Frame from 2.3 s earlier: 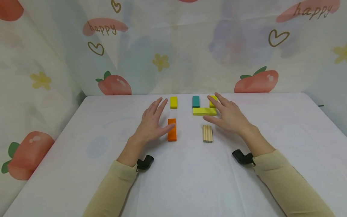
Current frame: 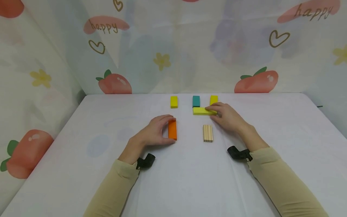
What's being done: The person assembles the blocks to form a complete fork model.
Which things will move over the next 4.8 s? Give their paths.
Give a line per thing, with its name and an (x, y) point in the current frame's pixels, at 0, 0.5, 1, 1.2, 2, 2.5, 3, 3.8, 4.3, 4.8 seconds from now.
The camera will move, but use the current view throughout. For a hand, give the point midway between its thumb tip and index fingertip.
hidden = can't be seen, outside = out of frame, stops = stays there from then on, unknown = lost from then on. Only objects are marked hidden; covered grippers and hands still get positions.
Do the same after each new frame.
long orange block: (172, 129) (172, 129) (173, 129) (173, 129) (174, 129) (179, 128) (183, 128) (187, 127) (190, 128) (190, 128)
long yellow block: (205, 111) (205, 111) (205, 111) (205, 111) (204, 110) (203, 109) (198, 108) (193, 109) stops
left hand: (182, 130) (180, 130) (180, 130) (180, 130) (182, 129) (187, 128) (191, 128) (195, 127) (197, 127) (198, 128)
right hand: (214, 113) (216, 113) (216, 113) (216, 113) (215, 112) (213, 111) (208, 110) (204, 110) stops

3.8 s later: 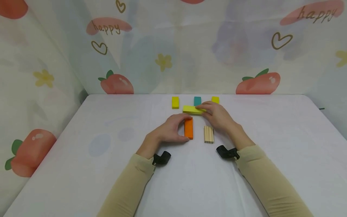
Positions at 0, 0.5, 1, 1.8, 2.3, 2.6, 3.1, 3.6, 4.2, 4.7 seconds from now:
left hand: (196, 128) (198, 128) (199, 129) (200, 131) (201, 131) (201, 132) stops

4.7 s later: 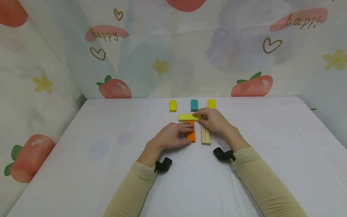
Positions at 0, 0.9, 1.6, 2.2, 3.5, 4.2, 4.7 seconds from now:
left hand: (199, 136) (199, 136) (199, 136) (199, 135) (197, 124) stops

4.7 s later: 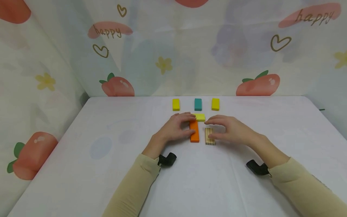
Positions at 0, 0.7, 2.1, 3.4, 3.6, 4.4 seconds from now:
striped natural wood block: (210, 136) (210, 136) (210, 135) (205, 138) (203, 139) (201, 143)
right hand: (213, 131) (213, 137) (215, 135) (209, 139) (208, 141) (205, 145)

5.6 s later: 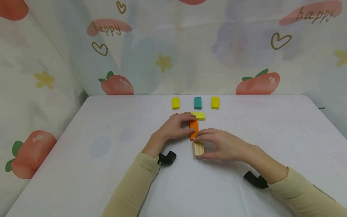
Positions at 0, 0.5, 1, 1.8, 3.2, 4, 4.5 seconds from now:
right hand: (203, 149) (202, 151) (202, 154) (202, 155) stops

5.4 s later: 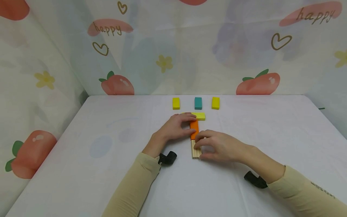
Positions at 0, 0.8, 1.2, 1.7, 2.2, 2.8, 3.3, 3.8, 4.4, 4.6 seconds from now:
right hand: (204, 154) (204, 153) (204, 153) (203, 153) (203, 150) (201, 142) (201, 135) (204, 129) (207, 122) (208, 120)

